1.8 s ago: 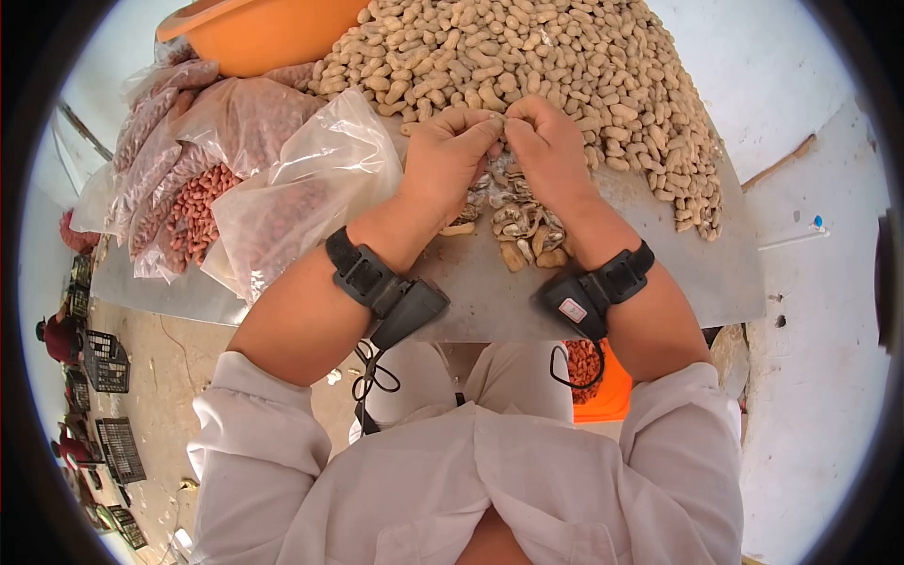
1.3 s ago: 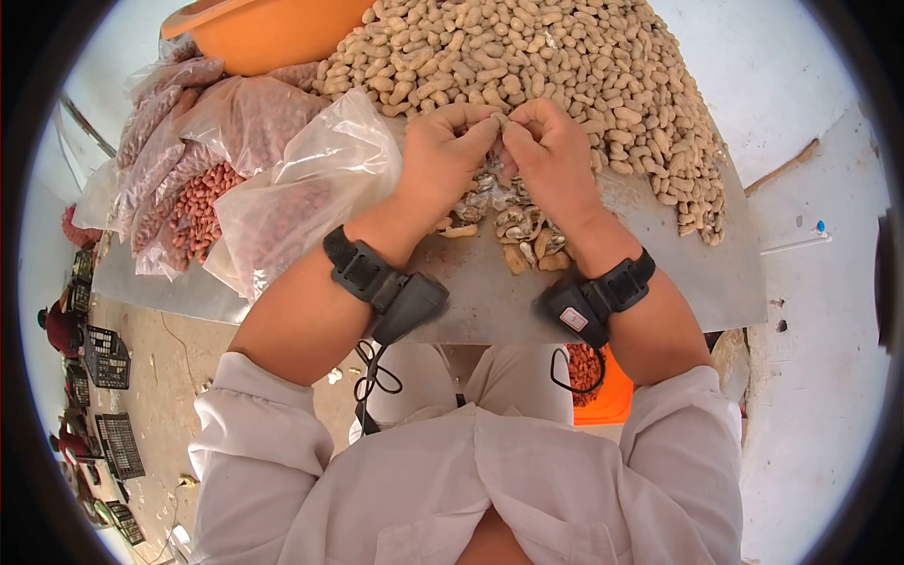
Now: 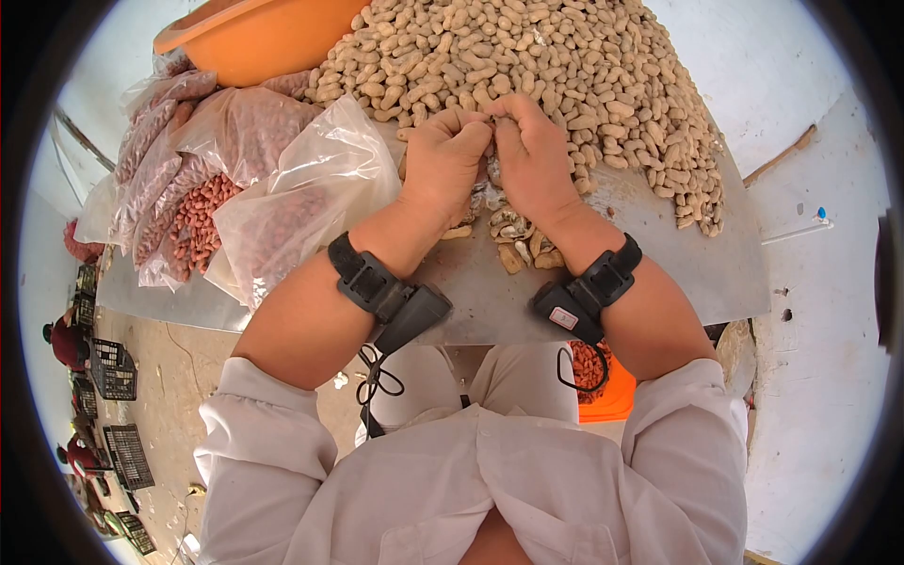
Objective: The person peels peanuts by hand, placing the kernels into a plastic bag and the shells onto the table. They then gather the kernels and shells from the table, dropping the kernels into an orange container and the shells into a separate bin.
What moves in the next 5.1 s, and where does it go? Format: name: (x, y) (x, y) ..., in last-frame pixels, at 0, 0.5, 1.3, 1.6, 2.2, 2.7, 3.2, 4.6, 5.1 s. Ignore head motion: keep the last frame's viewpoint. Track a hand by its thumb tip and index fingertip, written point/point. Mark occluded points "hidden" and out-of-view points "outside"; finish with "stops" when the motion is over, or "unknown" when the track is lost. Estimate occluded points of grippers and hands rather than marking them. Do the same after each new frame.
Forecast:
peanut pod: (493, 120) (494, 115) (495, 123) (470, 121) hidden hidden hidden hidden hidden
left hand: (486, 126)/(492, 128) (482, 115)/(491, 120) (480, 118)/(488, 123) (467, 123)/(465, 133) (467, 117)/(484, 118) (465, 112)/(485, 119) (467, 111)/(484, 115) (481, 117)/(490, 112) (484, 120)/(493, 131)
right hand: (506, 119)/(495, 118) (508, 111)/(497, 102) (504, 105)/(498, 106) (487, 128)/(485, 112) (521, 106)/(520, 121) (514, 141)/(501, 133) (515, 141)/(506, 136) (501, 121)/(494, 107) (499, 123)/(482, 112)

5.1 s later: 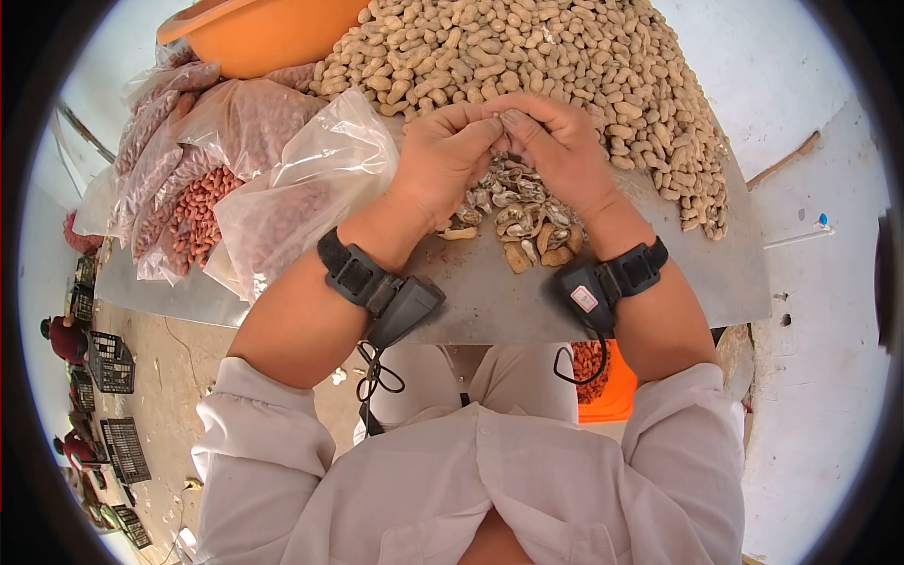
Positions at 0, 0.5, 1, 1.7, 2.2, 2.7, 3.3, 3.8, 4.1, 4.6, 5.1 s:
peanut pod: hidden hidden hidden hidden hidden (530, 130) (501, 121) (498, 112) (495, 103) (481, 114) hidden
left hand: (494, 116)/(503, 128) (496, 121)/(503, 133) (501, 134)/(510, 133) (487, 130)/(498, 132) (494, 148)/(516, 132) (504, 126)/(512, 124) (506, 127)/(511, 130) (495, 119)/(503, 134) (488, 111)/(496, 131) (466, 112)/(477, 126) (482, 123)/(498, 130)
right hand: (510, 119)/(492, 108) (506, 117)/(501, 120) (528, 105)/(510, 110) (529, 102)/(522, 116) (532, 153)/(531, 142) (540, 127)/(530, 120) (504, 117)/(501, 114) (508, 111)/(497, 114) (514, 103)/(497, 102) (497, 121)/(488, 100) (544, 143)/(541, 140)

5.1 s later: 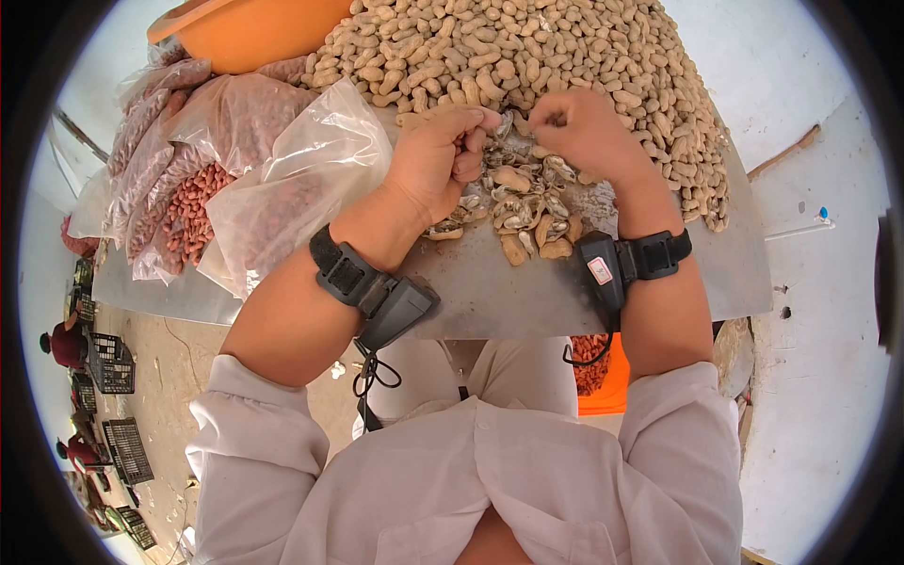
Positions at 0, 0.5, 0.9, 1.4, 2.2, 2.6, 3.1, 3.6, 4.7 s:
peanut pod: hidden (539, 105) (495, 104) (482, 101) (498, 102) (483, 100) hidden hidden hidden
handful of red peanut kernels: hidden hidden hidden (450, 116) (459, 125) (463, 130) (440, 130) (450, 129) (456, 121)
left hand: (476, 112)/(493, 119) (480, 108)/(496, 114) (486, 102)/(494, 104) (480, 105)/(489, 103) (480, 103)/(496, 97) (460, 100)/(475, 113) (444, 85)/(456, 96) (452, 88)/(466, 102) (489, 113)/(496, 116)
right hand: (541, 132)/(537, 129) (540, 109)/(534, 101) (509, 111)/(509, 104) (496, 114)/(493, 116) (515, 90)/(498, 106) (490, 112)/(493, 100) (523, 119)/(521, 116) (523, 142)/(516, 132) (508, 112)/(505, 108)

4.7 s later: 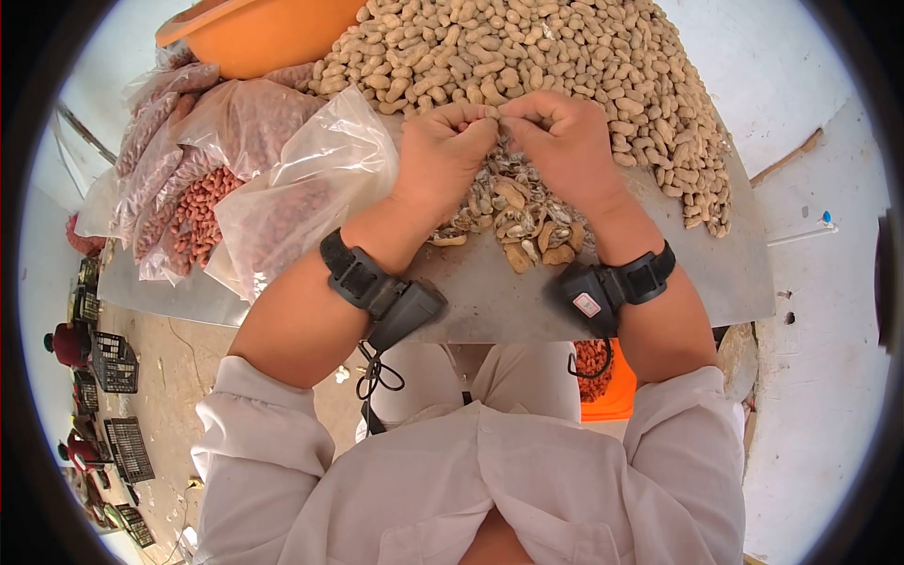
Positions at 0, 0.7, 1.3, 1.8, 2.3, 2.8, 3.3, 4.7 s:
peanut pod: hidden hidden hidden hidden hidden hidden (513, 97) (497, 104)
left hand: (493, 121)/(500, 124) (491, 113)/(502, 125) (472, 103)/(480, 120) (467, 108)/(481, 120) (454, 97)/(463, 114) (473, 106)/(482, 112) (487, 111)/(496, 109) (478, 109)/(488, 119)
right hand: (511, 121)/(508, 116) (516, 108)/(498, 100) (505, 121)/(503, 106) (514, 116)/(507, 107) (531, 132)/(529, 126) (529, 134)/(532, 121) (527, 109)/(524, 95) (506, 109)/(496, 113)

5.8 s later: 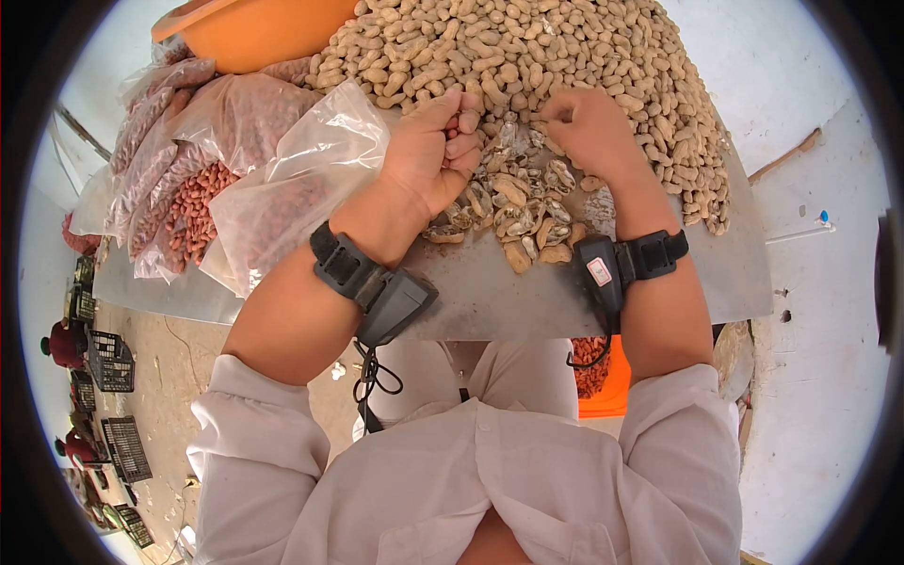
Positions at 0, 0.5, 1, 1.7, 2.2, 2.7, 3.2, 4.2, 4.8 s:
left hand: (453, 90)/(471, 101) (442, 87)/(467, 98) (497, 112)/(503, 105) (502, 119)/(502, 118) (484, 109)/(496, 107) (477, 97)/(483, 118) (477, 102)/(485, 114) (482, 102)/(502, 110) (504, 118)/(514, 105)
right hand: (557, 124)/(546, 118) (544, 120)/(538, 110) (510, 105)/(497, 92) (511, 100)/(498, 100) (519, 94)/(503, 91) (509, 102)/(495, 97) (514, 100)/(495, 92) (581, 155)/(572, 138) (534, 103)/(528, 88)

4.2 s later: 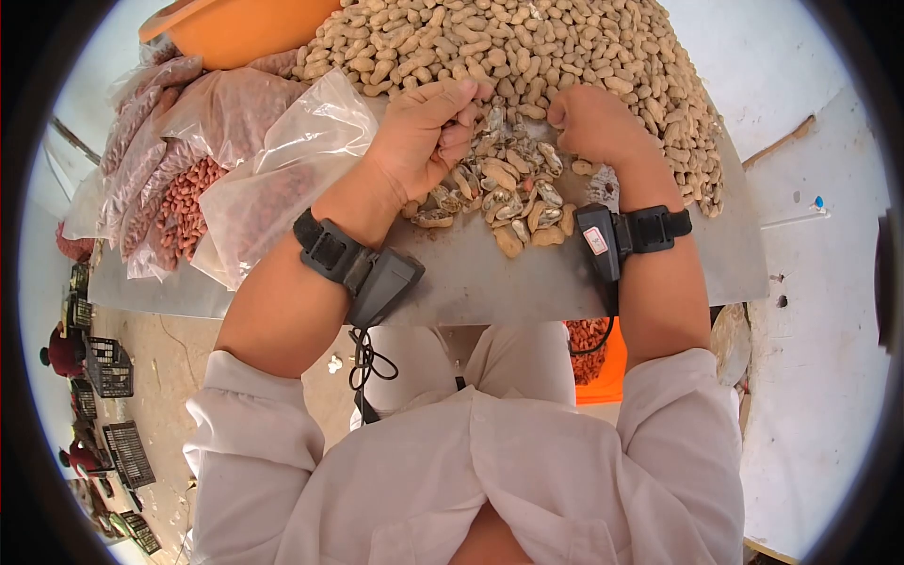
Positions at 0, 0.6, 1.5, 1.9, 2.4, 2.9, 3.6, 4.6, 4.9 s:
peanut pod: hidden (505, 89) (485, 89) (479, 99) (479, 97) (484, 81) (468, 82) hidden hidden
handful of red peanut kernels: hidden hidden (437, 102) (441, 103) hidden hidden (448, 121) (435, 117) (440, 108)
left hand: (467, 84)/(488, 93) (490, 100)/(500, 87) (481, 92)/(484, 84) (476, 97)/(483, 101) (471, 92)/(483, 97) (467, 88)/(483, 86) (444, 84)/(450, 104) (434, 71)/(450, 86) (443, 71)/(452, 90)
right hand: (571, 138)/(561, 120) (521, 84)/(514, 70) (499, 98)/(494, 79) (489, 111)/(474, 93) (485, 97)/(474, 87) (504, 77)/(489, 73) (486, 100)/(482, 81) (554, 112)/(548, 104) (541, 123)/(539, 112)

